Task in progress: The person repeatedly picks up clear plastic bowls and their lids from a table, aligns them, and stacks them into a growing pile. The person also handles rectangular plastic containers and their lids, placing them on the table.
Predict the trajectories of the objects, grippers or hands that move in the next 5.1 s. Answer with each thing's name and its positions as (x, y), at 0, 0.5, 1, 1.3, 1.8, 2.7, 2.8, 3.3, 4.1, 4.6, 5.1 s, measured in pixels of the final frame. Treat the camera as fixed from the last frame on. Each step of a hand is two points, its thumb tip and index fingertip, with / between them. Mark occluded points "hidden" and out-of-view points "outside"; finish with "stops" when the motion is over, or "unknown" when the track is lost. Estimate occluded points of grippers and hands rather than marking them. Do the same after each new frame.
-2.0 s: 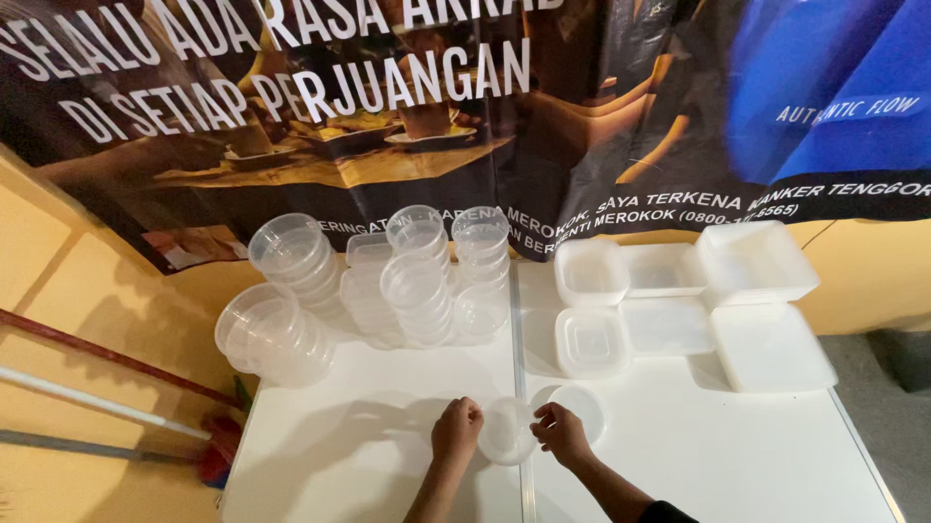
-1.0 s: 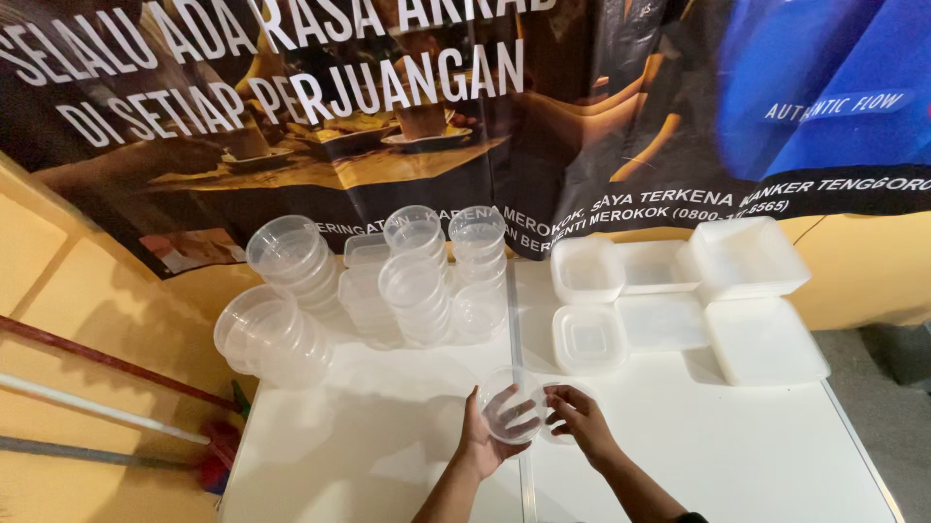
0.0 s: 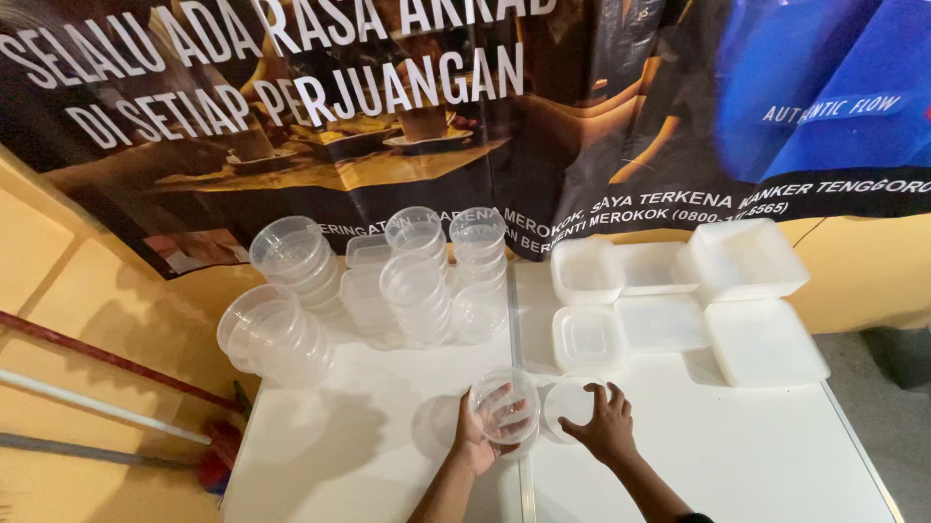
clear round plastic bowl: (505, 407) (510, 397) (524, 400) (528, 396) (525, 392) (530, 390) (532, 393) (525, 378) (526, 385) (523, 382) (482, 306)
clear round plastic lid: (575, 404) (586, 375) (535, 393) (534, 389) (527, 387) (534, 385) (535, 389) (525, 370) (526, 380) (523, 375) (483, 300)
left hand: (472, 386)/(511, 386) (468, 375)/(511, 375) (480, 375)/(517, 374) (487, 374)/(524, 371) (497, 382)/(517, 368) (509, 385)/(516, 371) (512, 389)/(519, 378) (506, 384)/(510, 366) (501, 378)/(511, 371) (501, 379)/(509, 372) (468, 314)/(473, 328)
right hand: (562, 425)/(591, 388) (610, 379)/(586, 373) (549, 389)/(555, 359) (548, 381)/(552, 349) (544, 382)/(551, 348) (551, 387)/(556, 349) (552, 390)/(556, 351) (546, 385)/(560, 349) (549, 385)/(560, 350) (546, 386)/(564, 349) (560, 386)/(574, 361)

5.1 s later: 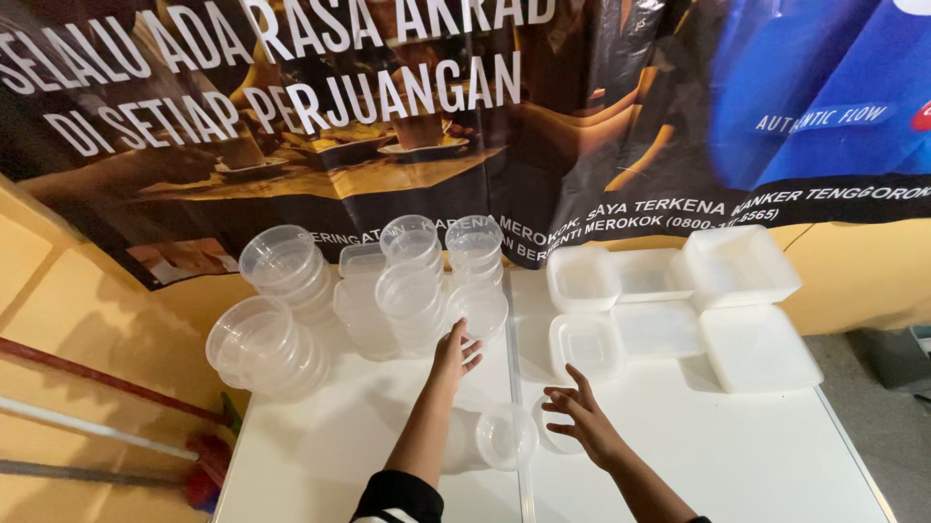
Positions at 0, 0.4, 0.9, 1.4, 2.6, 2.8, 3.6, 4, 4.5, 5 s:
clear round plastic bowl: (505, 436) (505, 436) (505, 436) (505, 436) (509, 415) (506, 412) (503, 413) (506, 408) (527, 411) (530, 411)
clear round plastic lid: (564, 421) (564, 421) (564, 421) (564, 421) (564, 421) (564, 421) (572, 413) (602, 379) (545, 405) (539, 408)
left hand: (462, 322)/(467, 336) (465, 311)/(469, 327) (468, 317)/(470, 324) (495, 388)/(481, 372) (472, 390)/(506, 394) (470, 383)/(509, 386) (466, 387)/(505, 391) (470, 382)/(508, 383) (486, 379)/(520, 378) (487, 379)/(521, 378)
right hand: (556, 394)/(569, 367) (563, 399)/(573, 373) (562, 406)/(569, 382) (532, 424)/(537, 405) (542, 409)/(540, 407) (555, 401)/(553, 397) (559, 444)/(580, 402) (643, 386)/(592, 366) (545, 390)/(551, 369) (545, 378)/(544, 363)

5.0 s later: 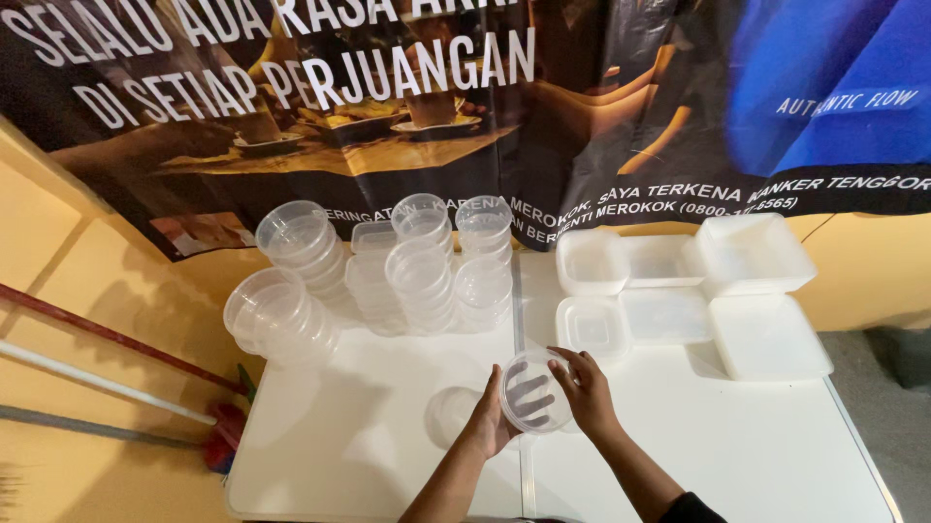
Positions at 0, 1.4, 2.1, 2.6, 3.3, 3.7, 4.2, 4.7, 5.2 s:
clear round plastic bowl: (532, 394) (537, 374) (541, 391) (543, 384) (535, 381) (540, 377) (504, 316) (478, 277) (479, 277)
clear round plastic lid: (540, 388) (539, 366) (542, 386) (544, 378) (536, 377) (541, 370) (505, 309) (478, 270) (479, 270)
left hand: (492, 362)/(526, 363) (523, 383)/(511, 357) (517, 372)/(526, 360) (518, 375)/(521, 355) (512, 364)/(519, 352) (513, 373)/(512, 362) (484, 325)/(485, 323) (465, 288)/(466, 293) (467, 291)/(461, 293)
right hand: (550, 364)/(550, 349) (562, 379)/(563, 347) (567, 378)/(559, 351) (565, 381)/(565, 351) (560, 378)/(559, 351) (564, 372)/(567, 347) (582, 361)/(579, 342) (583, 376)/(581, 361) (568, 389)/(568, 373)

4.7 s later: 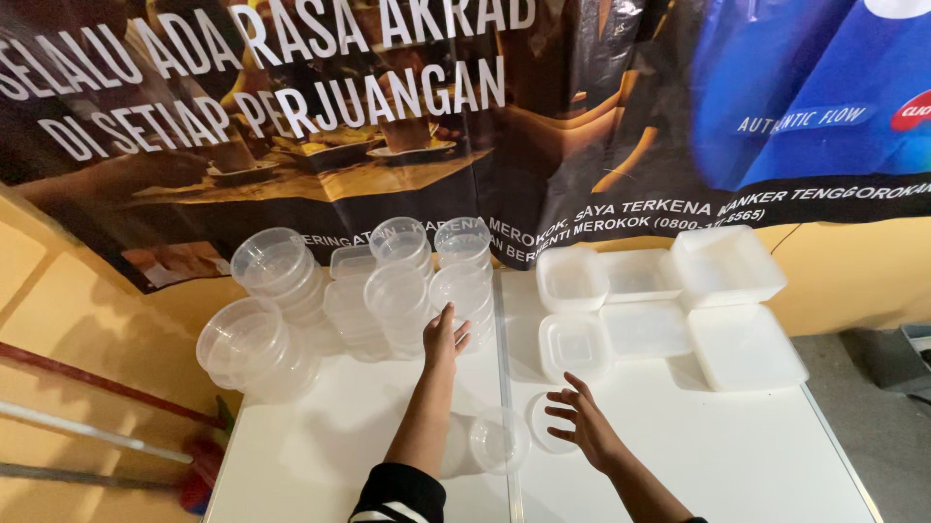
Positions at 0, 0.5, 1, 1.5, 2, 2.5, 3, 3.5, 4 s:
clear round plastic bowl: (499, 439) (499, 439) (499, 439) (505, 439) (509, 439) (502, 420) (494, 418) stops
left hand: (449, 306)/(450, 311) (451, 309)/(446, 311) (475, 391)/(468, 379) (478, 429)/(472, 430) (483, 435)/(474, 437) (460, 400)/(478, 394) (456, 397)/(493, 396) stops
right hand: (568, 390)/(566, 375) (554, 404)/(554, 387) (528, 431)/(534, 417) (534, 432)/(538, 427) (538, 433)/(539, 423) (539, 414)/(531, 406) (556, 436)/(570, 394) (552, 456)/(565, 405) (559, 449)/(574, 402)

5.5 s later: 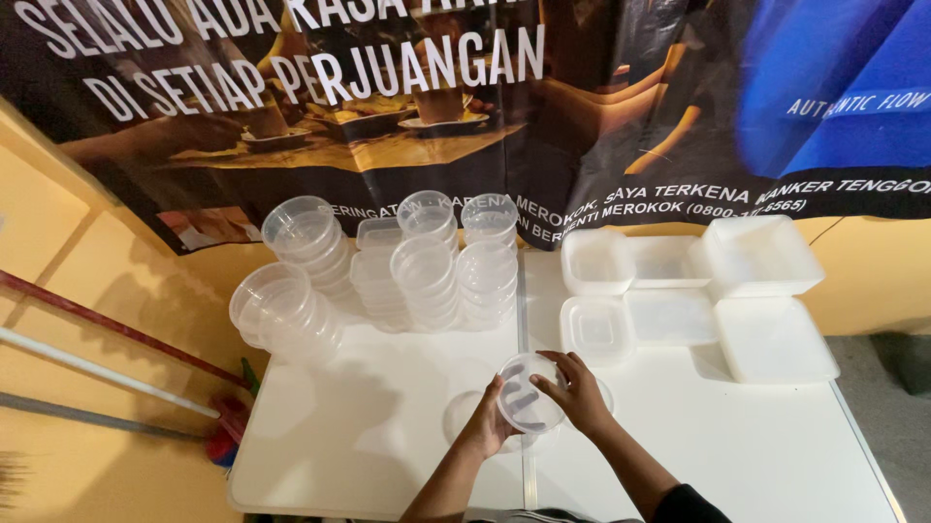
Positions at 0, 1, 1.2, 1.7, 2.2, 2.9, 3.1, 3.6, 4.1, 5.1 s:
clear round plastic bowl: (528, 397) (530, 395) (529, 392) (529, 383) (539, 385) (541, 370) (542, 347) (485, 214) stops
clear round plastic lid: (531, 391) (532, 390) (531, 387) (530, 377) (540, 379) (542, 365) (544, 339) (485, 205) stops
left hand: (496, 374)/(517, 367) (504, 373)/(514, 361) (510, 372)/(518, 363) (506, 370)/(512, 356) (508, 367)/(513, 356) (519, 361)/(517, 359) (518, 340)/(508, 348) (470, 215)/(469, 228) (473, 200)/(473, 218) (478, 209)/(470, 222)
right hand: (533, 379)/(540, 355) (549, 383)/(548, 347) (551, 379)/(549, 348) (553, 382)/(555, 352) (566, 376)/(557, 350) (568, 362)/(564, 357) (583, 347)/(571, 339) (605, 350)/(584, 346) (607, 362)/(588, 358) (612, 378)/(595, 377)

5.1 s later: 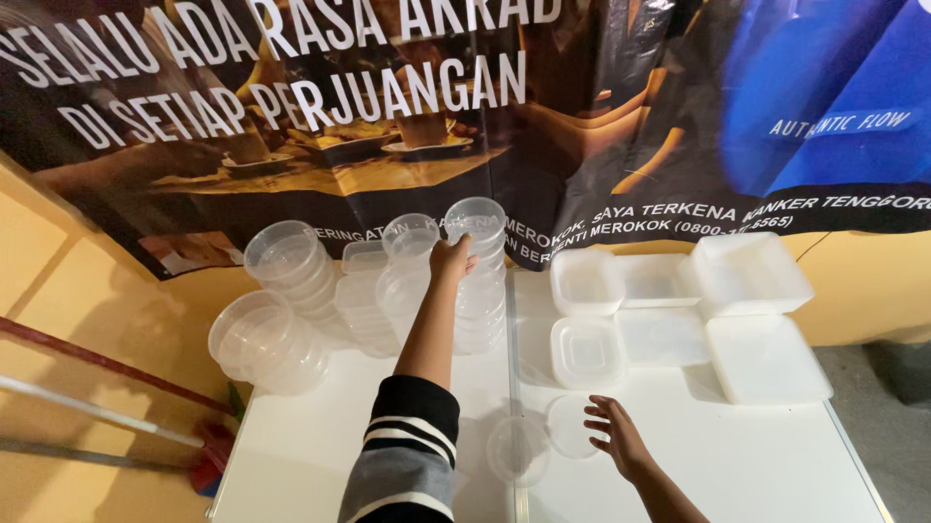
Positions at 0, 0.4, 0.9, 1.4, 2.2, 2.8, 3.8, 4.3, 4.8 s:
clear round plastic bowl: (519, 450) (519, 450) (515, 457) (510, 451) (520, 422) (529, 410) (536, 412) (540, 428) (526, 408)
clear round plastic lid: (576, 426) (574, 424) (572, 428) (576, 426) (595, 394) (536, 409) (538, 407) (542, 428) (528, 402)
left hand: (469, 230)/(461, 243) (477, 286)/(469, 267) (510, 466)/(506, 438) (504, 459)/(490, 427) (498, 411)/(499, 394) (503, 395)/(507, 379) (506, 405)/(503, 384) (508, 406)/(527, 402) (500, 402)/(503, 384)
right hand: (606, 400)/(590, 397) (595, 411)/(605, 404) (596, 420)/(603, 405) (600, 421)/(603, 413) (616, 390)/(615, 396) (543, 456)/(545, 442) (567, 399)/(552, 378) (568, 391)/(546, 385) (562, 404)/(549, 382)

